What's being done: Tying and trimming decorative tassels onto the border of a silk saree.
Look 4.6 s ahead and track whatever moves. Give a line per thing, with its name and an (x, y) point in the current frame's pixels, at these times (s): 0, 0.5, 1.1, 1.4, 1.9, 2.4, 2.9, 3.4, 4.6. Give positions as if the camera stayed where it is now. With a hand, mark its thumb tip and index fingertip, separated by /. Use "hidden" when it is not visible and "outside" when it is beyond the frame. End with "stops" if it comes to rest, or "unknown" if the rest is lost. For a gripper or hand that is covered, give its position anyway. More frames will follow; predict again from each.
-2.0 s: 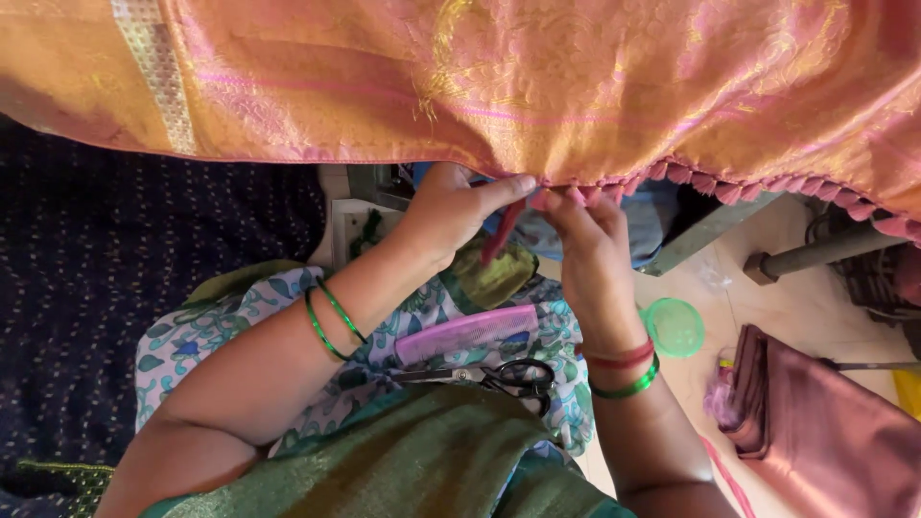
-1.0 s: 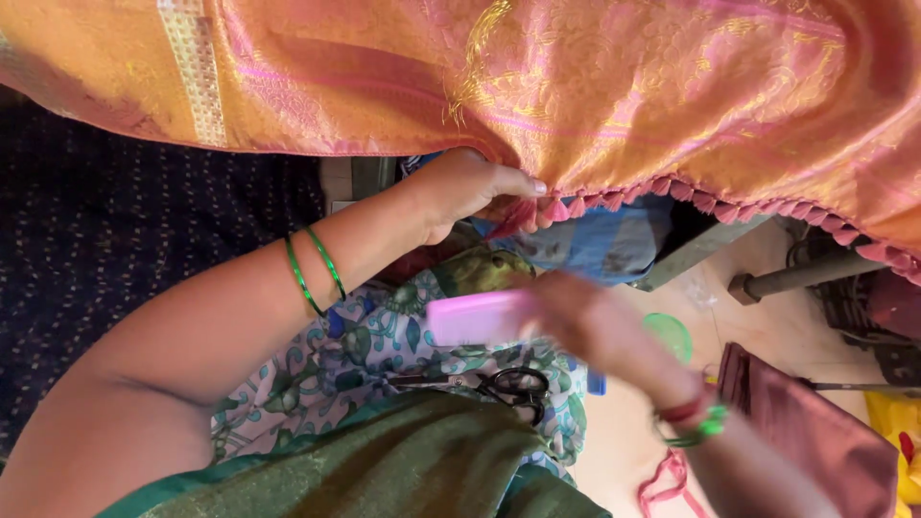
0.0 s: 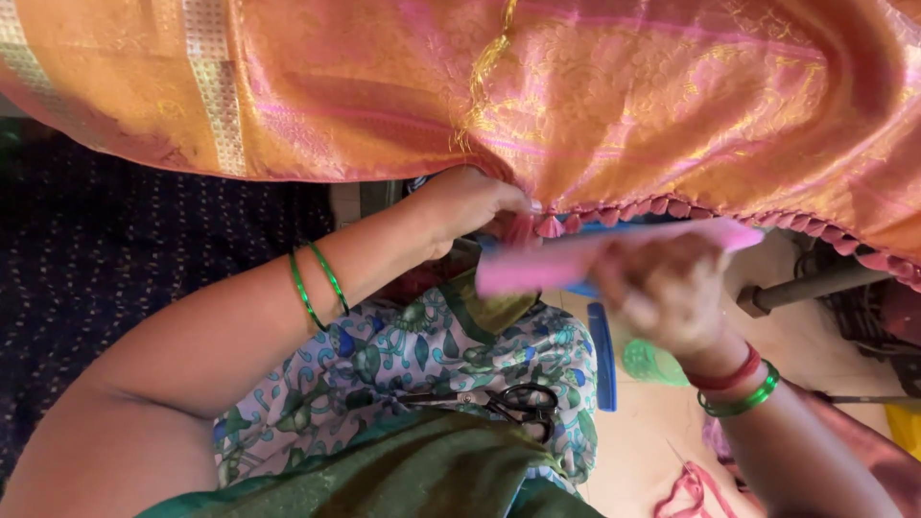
pink plastic comb: (619, 253) (598, 258) (586, 253) (572, 281) (471, 328) stops
pink thread bundle with needle: (518, 233) (508, 231) (505, 220) (502, 231) (518, 243) (528, 230) (507, 274) (507, 265) (517, 247)
orange and pink silk saree: (504, 95) (490, 95) (483, 100) (479, 103) (498, 107) (502, 90) (513, 102) (496, 97) (500, 96)
left hand: (529, 205)/(531, 218) (525, 199)/(532, 212) (518, 190)/(520, 203) (518, 190)/(523, 209) (517, 238)/(525, 241) (532, 209)/(536, 208) (529, 244)/(522, 233) (531, 224)/(533, 237) (521, 224)/(533, 230)
right hand: (593, 271)/(569, 281) (591, 270)/(571, 259) (575, 269)/(552, 253) (577, 288)/(557, 273) (529, 280)/(530, 257) (536, 225)/(514, 224) (534, 216)/(535, 189) (533, 244)/(512, 249) (529, 274)/(526, 274)

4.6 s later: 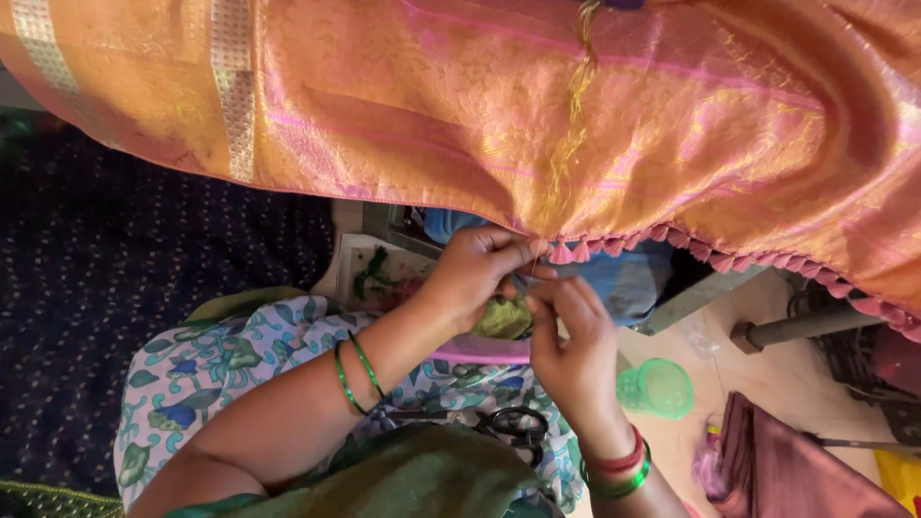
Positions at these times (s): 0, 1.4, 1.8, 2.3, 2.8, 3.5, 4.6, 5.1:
pink thread bundle with needle: (530, 268) (520, 268) (519, 284) (502, 277) (516, 234) (503, 280) (521, 250) (511, 264)
orange and pink silk saree: (518, 115) (504, 138) (510, 135) (525, 120) (514, 109) (526, 125) (527, 125) (520, 115)
thin gold thread strand: (535, 268) (537, 280) (552, 281) (530, 217) (536, 229) (545, 245) (540, 265) (543, 255)
left hand: (534, 244)/(546, 250) (531, 238)/(542, 243) (532, 241)/(543, 253) (533, 245)/(524, 252) (521, 225)/(524, 214) (525, 244)/(530, 244) (523, 245)/(526, 243) (523, 244)/(531, 235)
right hand: (540, 298)/(537, 298) (536, 311)/(547, 259) (581, 303)/(580, 289) (556, 231)/(543, 223) (528, 224)/(511, 192) (566, 251)/(567, 238) (566, 297)/(553, 285) (524, 208)/(523, 203)

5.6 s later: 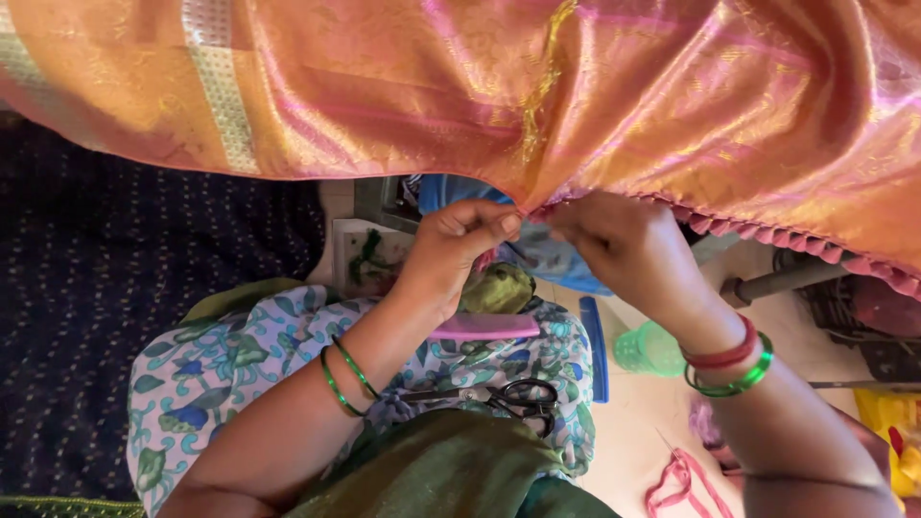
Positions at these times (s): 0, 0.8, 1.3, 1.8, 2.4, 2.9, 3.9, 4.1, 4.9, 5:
pink thread bundle with needle: (489, 256) (511, 221) (522, 225) (525, 241) (519, 244) (493, 258) hidden hidden (508, 249) (517, 259)
orange and pink silk saree: (504, 98) (515, 101) (525, 101) (515, 105) (515, 106) (508, 104) (520, 104) stops
thin gold thread strand: (532, 220) (537, 196) (527, 217) hidden hidden hidden hidden (522, 225) stops
left hand: (509, 223)/(515, 218) (522, 218)/(521, 222) (524, 234)/(508, 229) (533, 222)/(516, 225) (524, 221)/(510, 220) (494, 185)/(503, 197) (518, 236)/(516, 233) (524, 237)/(518, 232) (510, 227)/(510, 226) (512, 224)/(507, 226)
right hand: (571, 235)/(558, 227) (552, 191)/(550, 168) (542, 215)/(534, 216) (535, 214)/(529, 218) (532, 217)/(532, 216) (535, 216)/(534, 220) (529, 214)/(540, 216) (530, 214)/(549, 219) (542, 218)/(539, 201) (541, 226)/(532, 207)

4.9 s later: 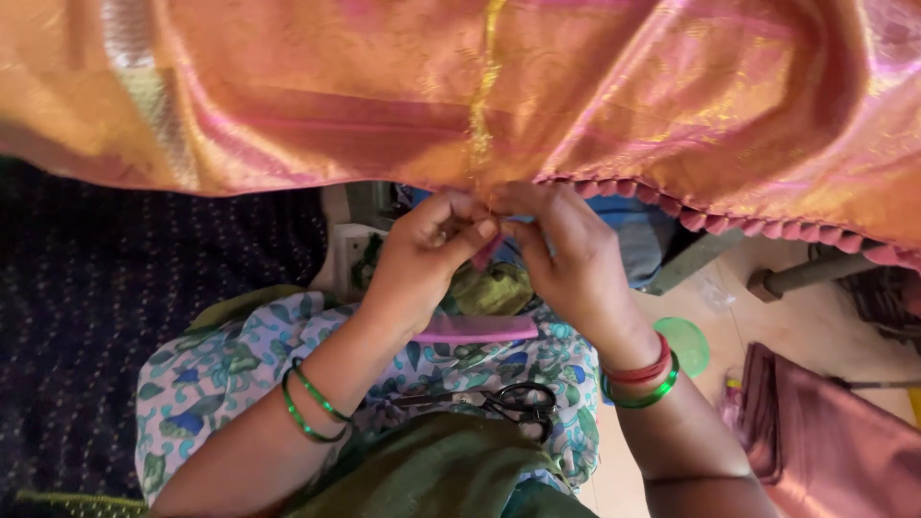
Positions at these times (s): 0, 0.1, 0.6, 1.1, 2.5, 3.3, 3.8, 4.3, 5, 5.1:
pink thread bundle with needle: (486, 250) (496, 261) (505, 223) hidden (501, 243) (486, 256) (523, 242) stops
thin gold thread strand: (495, 217) (497, 220) (508, 231) (519, 242) (512, 215) (522, 222) (528, 226) (511, 221) (505, 215) (503, 216)
left hand: (488, 228)/(488, 226) (490, 225)/(484, 227) (497, 230)/(493, 226) (515, 263)/(506, 252) (491, 202)/(484, 208) (492, 221)/(484, 223) (513, 231)/(512, 224) (482, 201)/(480, 200) (492, 239)/(493, 236) (486, 239)/(482, 238)
right hand: (516, 219)/(509, 201) (515, 227)/(501, 208) (520, 231)/(521, 217) (535, 223)/(542, 216) (545, 235)/(534, 221) (520, 224)/(504, 202) (533, 240)/(533, 218) (542, 215)/(550, 214) (520, 352)/(526, 350) (544, 417)/(543, 410)

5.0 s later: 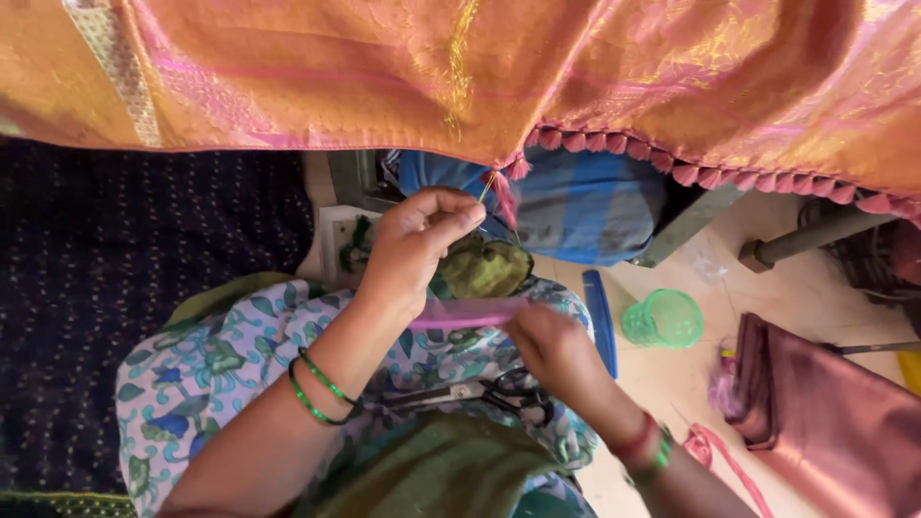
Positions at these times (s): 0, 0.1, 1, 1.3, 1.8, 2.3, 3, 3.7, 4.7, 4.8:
black-handled scissors: (478, 391) (478, 391) (551, 388) (593, 348) (578, 273) (630, 245) (571, 193) (588, 285) (458, 397) (458, 397)
pink thread bundle with needle: (504, 201) (504, 201) (504, 201) (494, 200) (481, 197) (469, 195) (476, 198) (428, 242) (362, 242) (373, 249)
orange and pink silk saree: (475, 79) (475, 79) (475, 79) (475, 79) (475, 79) (475, 49) (457, 89) stops
thin gold thread strand: (486, 190) (483, 190) (487, 163) (482, 168) (472, 177) hidden hidden hidden hidden hidden
left hand: (474, 215)/(475, 212) (468, 214)/(464, 214) (483, 182)/(475, 184) (474, 163)/(468, 169) (458, 180)/(450, 189) (492, 148)/(510, 163) (484, 178)/(499, 185) (437, 219)/(449, 227) (333, 234)/(341, 224) (332, 255)/(312, 227)
right hand: (508, 330)/(515, 328) (536, 395)/(534, 388) (604, 423)/(587, 400) (617, 422)/(609, 402) (602, 342)/(610, 339) (648, 321)/(686, 306) (604, 267)/(646, 222) (607, 326)/(620, 298) (446, 254)/(441, 250) (454, 232)/(448, 234)

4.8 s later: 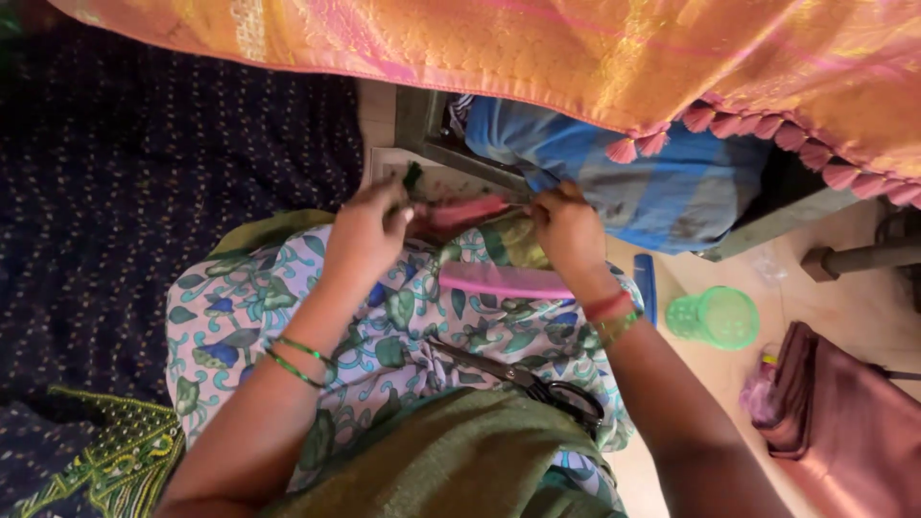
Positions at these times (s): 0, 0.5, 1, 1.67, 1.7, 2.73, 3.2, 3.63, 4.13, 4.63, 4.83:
pink plastic comb: (507, 282) (507, 282) (507, 282) (507, 282) (507, 282) (507, 282) (507, 282) (507, 282) (507, 282) (538, 260) (598, 273)
pink thread bundle with needle: (463, 211) (488, 234) (495, 254) (528, 238) (532, 237) (622, 218) (651, 235) (623, 214) (532, 303) (551, 246) (639, 242)
left hand: (412, 208)/(396, 175) (493, 250)/(486, 235) (501, 259)/(483, 257) (531, 239)/(522, 237) (537, 241)/(526, 239) (585, 11)/outside unknown
right hand: (538, 206)/(531, 207) (502, 226)/(510, 220) (771, 195)/(754, 177) (638, 261)/(628, 230) (603, 269)/(597, 232) (681, 225)/(687, 224) (703, 247)/(707, 247) (688, 238)/(694, 236) (595, 250)/(609, 240) (598, 289)/(587, 251) (662, 312)/(650, 283)

